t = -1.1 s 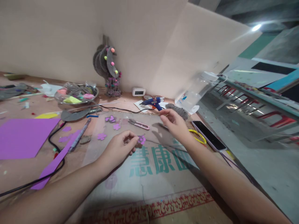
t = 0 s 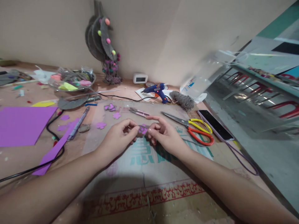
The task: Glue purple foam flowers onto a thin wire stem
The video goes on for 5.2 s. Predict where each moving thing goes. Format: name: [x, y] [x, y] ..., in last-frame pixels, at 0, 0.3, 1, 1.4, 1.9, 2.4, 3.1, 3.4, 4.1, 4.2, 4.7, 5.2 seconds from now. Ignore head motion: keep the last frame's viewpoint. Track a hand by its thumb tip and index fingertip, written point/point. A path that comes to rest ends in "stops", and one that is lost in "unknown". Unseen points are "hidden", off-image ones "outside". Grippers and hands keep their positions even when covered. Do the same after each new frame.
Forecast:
purple foam flower on thin stem: [143, 129] [142, 130] [142, 131] [142, 131] [143, 128] [145, 129] [145, 130] [145, 130] [146, 130] [146, 130] [144, 132] [145, 138]
pink thread snips: [140, 113] [140, 113] [140, 113] [140, 113] [140, 113] [140, 113] [140, 113] [140, 113] [138, 113] [139, 113] [157, 122] [152, 131]
left hand: [139, 127]/[139, 132] [139, 127]/[138, 132] [140, 127]/[140, 132] [140, 127]/[140, 132] [140, 126]/[139, 131] [140, 125]/[142, 127] [141, 128]/[143, 126] [142, 129]/[142, 132] [142, 131]/[143, 132] [141, 130]/[142, 132] [140, 128]/[142, 131] [142, 133]/[143, 137]
right hand: [148, 130]/[145, 119] [149, 132]/[145, 128] [148, 134]/[144, 128] [148, 135]/[142, 129] [146, 132]/[144, 125] [148, 131]/[147, 136] [147, 131]/[146, 135] [150, 131]/[149, 128] [137, 116]/[138, 112] [140, 112]/[140, 113] [158, 124]/[150, 118] [155, 133]/[145, 125]

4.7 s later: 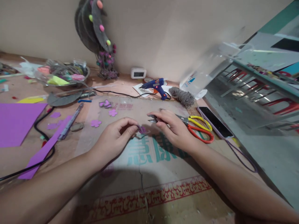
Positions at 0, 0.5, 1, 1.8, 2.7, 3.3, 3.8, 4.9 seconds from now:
purple foam flower on thin stem: [142, 130] [143, 137] [143, 139] [143, 139] [142, 136] [143, 137] [143, 137] [126, 111]
pink thread snips: [156, 120] [151, 130] [150, 131] [151, 131] [151, 130] [150, 131] [150, 130] [146, 115]
left hand: [137, 127]/[139, 129] [140, 132]/[141, 136] [141, 134]/[141, 140] [142, 133]/[141, 140] [139, 132]/[139, 136] [140, 134]/[140, 138] [140, 133]/[140, 137] [126, 113]/[122, 114]
right hand: [156, 122]/[148, 116] [153, 132]/[143, 123] [152, 133]/[144, 124] [154, 132]/[145, 124] [153, 134]/[145, 123] [151, 134]/[144, 124] [153, 130]/[146, 123] [123, 163]/[118, 131]

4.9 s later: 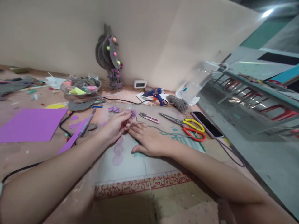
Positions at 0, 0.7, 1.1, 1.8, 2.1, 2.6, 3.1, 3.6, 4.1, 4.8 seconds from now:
purple foam flower on thin stem: [134, 114] [139, 121] [144, 126] [144, 129] [145, 126] [144, 125] [142, 128] [144, 128] [145, 127] [144, 123]
left hand: [134, 115]/[130, 116] [139, 119]/[137, 123] [142, 125]/[141, 129] [143, 129]/[143, 132] [142, 128]/[141, 130] [142, 126]/[141, 128] [141, 126]/[140, 129] [142, 126]/[142, 129] [144, 128]/[142, 130] [142, 124]/[140, 129]
right hand: [132, 154]/[126, 130] [151, 119]/[149, 119] [146, 122]/[146, 128] [145, 126]/[146, 128] [147, 121]/[146, 128] [147, 124]/[147, 127] [145, 127]/[145, 131] [146, 124]/[147, 130] [148, 122]/[147, 128] [153, 117]/[149, 115]

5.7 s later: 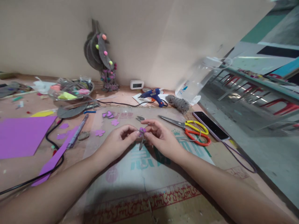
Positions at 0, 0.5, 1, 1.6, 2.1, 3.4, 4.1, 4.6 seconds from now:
right hand: [144, 134]/[141, 124] [141, 139]/[139, 122] [145, 133]/[144, 135] [146, 130]/[143, 131] [143, 130]/[145, 138] [153, 130]/[150, 134] [143, 132]/[144, 137] [142, 132]/[143, 137]

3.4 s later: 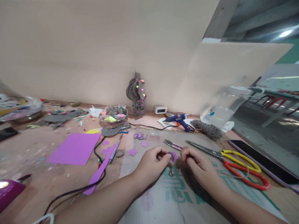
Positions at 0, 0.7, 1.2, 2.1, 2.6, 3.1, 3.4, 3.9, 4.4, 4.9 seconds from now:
blue hot glue gun: [178, 119] [178, 119] [178, 119] [178, 119] [178, 119] [178, 119] [175, 119] [203, 127] [201, 164] [200, 164]
purple foam flower on thin stem: [174, 156] [174, 159] [173, 161] [174, 159] [173, 157] [173, 156] [171, 155] [168, 153] stops
left hand: [170, 155]/[171, 158] [172, 156]/[172, 161] [171, 157]/[172, 162] [172, 157]/[172, 160] [169, 156]/[171, 158] [169, 155]/[168, 157] [170, 155]/[169, 158] [167, 151]/[165, 155] [166, 152]/[164, 156] [166, 153]/[164, 157]
right hand: [186, 157]/[183, 161] [175, 158]/[176, 164] [175, 158]/[175, 164] [178, 154]/[181, 165] [197, 138]/[193, 139] [182, 125]/[182, 121] [175, 124]/[178, 126] [194, 133]/[189, 132] [192, 171]/[194, 167] [190, 171]/[195, 169]

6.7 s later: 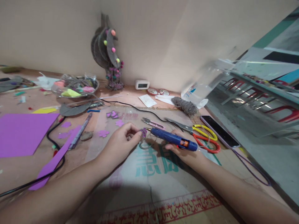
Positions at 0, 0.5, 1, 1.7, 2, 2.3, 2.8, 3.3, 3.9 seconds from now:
blue hot glue gun: [173, 139] [174, 139] [173, 139] [175, 136] [179, 119] [183, 104] [160, 97] stops

